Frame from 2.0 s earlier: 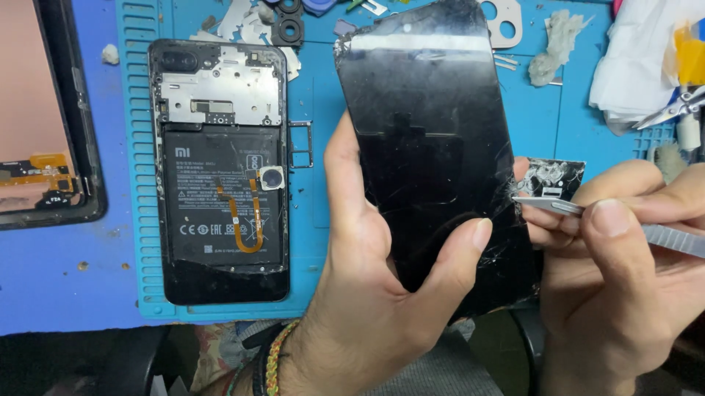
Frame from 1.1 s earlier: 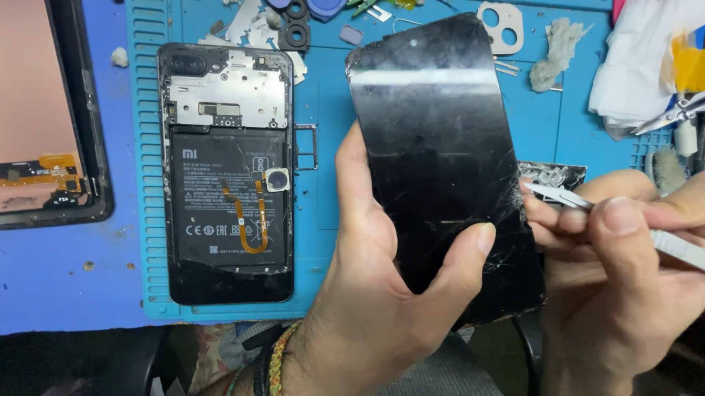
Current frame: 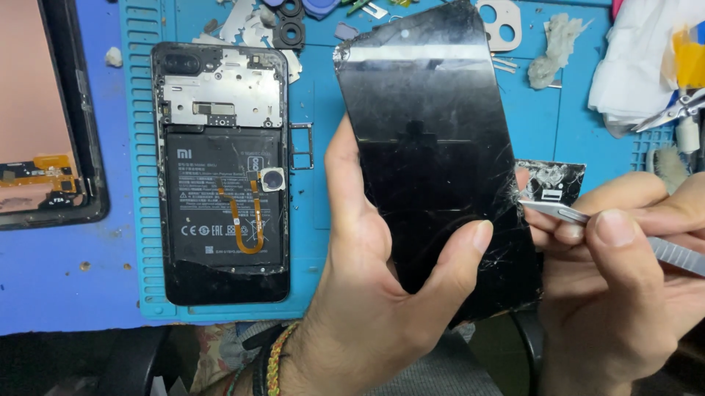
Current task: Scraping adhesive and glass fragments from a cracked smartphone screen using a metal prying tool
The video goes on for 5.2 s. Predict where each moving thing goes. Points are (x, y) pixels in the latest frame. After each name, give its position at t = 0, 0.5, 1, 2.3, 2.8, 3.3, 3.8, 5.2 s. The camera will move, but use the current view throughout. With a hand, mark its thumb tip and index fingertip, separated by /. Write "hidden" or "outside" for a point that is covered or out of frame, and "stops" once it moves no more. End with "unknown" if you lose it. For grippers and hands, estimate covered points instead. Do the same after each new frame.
metal scalpel: (639, 242) (638, 236) (641, 242) (640, 240) (630, 258) (657, 241) (685, 253) (616, 287)
left hand: (483, 224)/(386, 83) (483, 223)/(387, 85) (488, 224)/(389, 78) (485, 231)/(411, 86) (477, 226)/(391, 87) (480, 228)/(391, 86) (480, 228)/(394, 83) (469, 217)/(362, 73)
right hand: (612, 222)/(633, 224) (614, 218)/(640, 217) (611, 221)/(636, 224) (607, 217)/(644, 224) (594, 221)/(588, 254) (667, 235)/(637, 237) (679, 256)/(675, 234) (597, 255)/(594, 246)

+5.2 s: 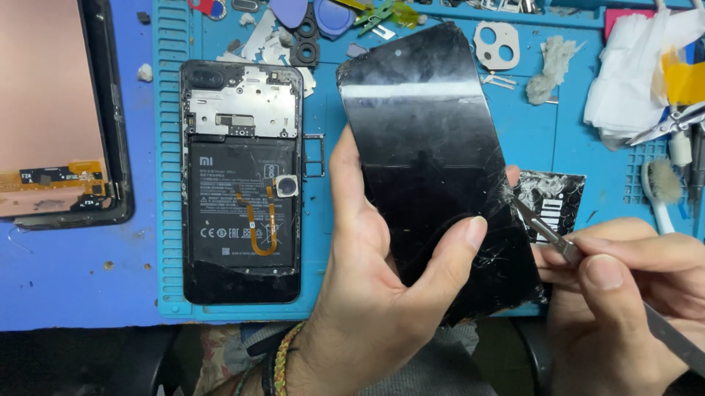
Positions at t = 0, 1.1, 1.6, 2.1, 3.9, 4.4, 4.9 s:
cracked black smartphone screen: (439, 174) (470, 170) (462, 186) (463, 183) (473, 193) (471, 194) (463, 181)
metal scalpel: (617, 290) (572, 211) (591, 226) outside outside outside (661, 193)
left hand: (478, 219)/(379, 89) (536, 232)/(415, 86) (522, 237)/(411, 103) (512, 229)/(416, 95) (496, 250)/(408, 104) (491, 247)/(412, 109) (487, 236)/(413, 110)
right hand: (598, 259)/(595, 251) (512, 196)/(512, 216) (532, 210)/(533, 227) (634, 242)/(614, 248) unknown

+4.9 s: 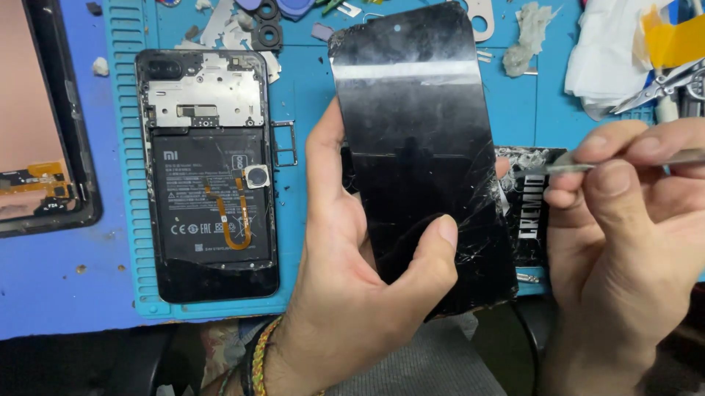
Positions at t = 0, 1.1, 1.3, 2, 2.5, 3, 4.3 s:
cracked black smartphone screen: (423, 161) (428, 154) (428, 154) (429, 160) (434, 156) (426, 157) (436, 167)
metal scalpel: (639, 161) (611, 181) (609, 181) (610, 185) (610, 179) (647, 196) (661, 164)
left hand: (449, 218)/(368, 87) (451, 211)/(367, 82) (452, 212)/(372, 82) (453, 217)/(380, 82) (456, 213)/(379, 79) (451, 203)/(370, 77) (461, 215)/(373, 82)
right hand: (615, 158)/(646, 152) (610, 160)/(611, 146) (607, 158)/(606, 149) (603, 167)/(610, 153) (592, 164)/(599, 163) (687, 187)/(635, 184) (639, 143)/(657, 140)

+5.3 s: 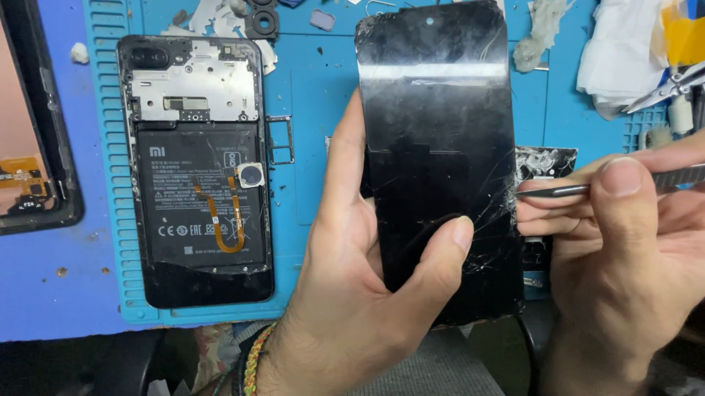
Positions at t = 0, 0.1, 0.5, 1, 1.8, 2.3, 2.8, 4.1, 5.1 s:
cracked black smartphone screen: (442, 163) (441, 163) (442, 163) (446, 162) (447, 171) (453, 180) (449, 171) (445, 177) (438, 182)
metal scalpel: (637, 183) (636, 183) (627, 186) (641, 180) (644, 176) (649, 173) (649, 169) (665, 354) hidden
left hand: (467, 217)/(375, 77) (468, 217)/(377, 76) (466, 216)/(379, 76) (469, 219)/(381, 77) (468, 221)/(386, 78) (471, 230)/(391, 77) (471, 218)/(388, 68) (468, 226)/(380, 81) (470, 214)/(373, 79)
right hand: (622, 159)/(613, 160) (619, 158)/(609, 161) (604, 164)/(616, 160) (623, 152)/(614, 151) (593, 154)/(611, 162) (588, 163)/(611, 164) (609, 153)/(613, 165) (622, 287)/(608, 270) (599, 270)/(604, 208)

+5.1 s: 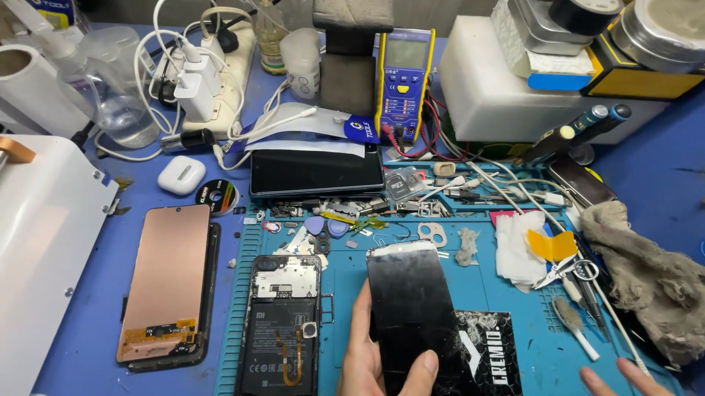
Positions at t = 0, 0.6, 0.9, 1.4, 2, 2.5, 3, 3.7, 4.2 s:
metal scalpel: hidden (587, 312) (591, 319) (574, 311) (568, 311) (566, 311) (568, 310) (562, 311) (541, 332)
right hand: outside/(577, 360) (550, 301)/(523, 285) (567, 308)/(534, 297) (546, 306)/(528, 298) (539, 308)/(523, 302) (539, 309)/(523, 302) (539, 307)/(524, 302) (537, 309)/(523, 311) (529, 322)/(537, 311)

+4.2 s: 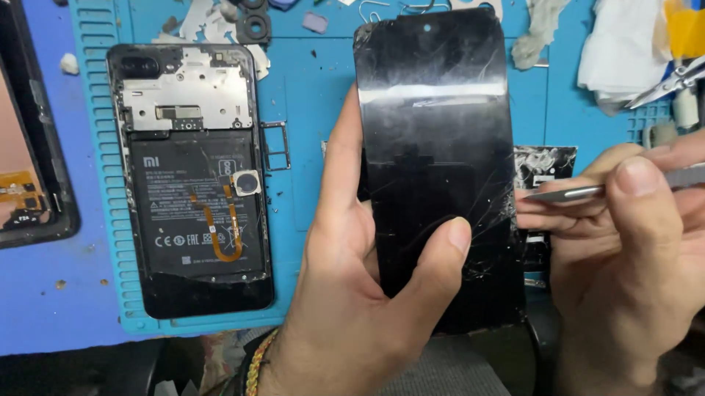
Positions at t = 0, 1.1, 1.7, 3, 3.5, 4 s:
metal scalpel: (644, 185) (629, 194) (628, 185) stops
right hand: (629, 168)/(646, 150) (613, 178)/(621, 159) (622, 167)/(617, 160) (612, 178)/(616, 171) (612, 178)/(620, 164) (616, 173)/(621, 159)

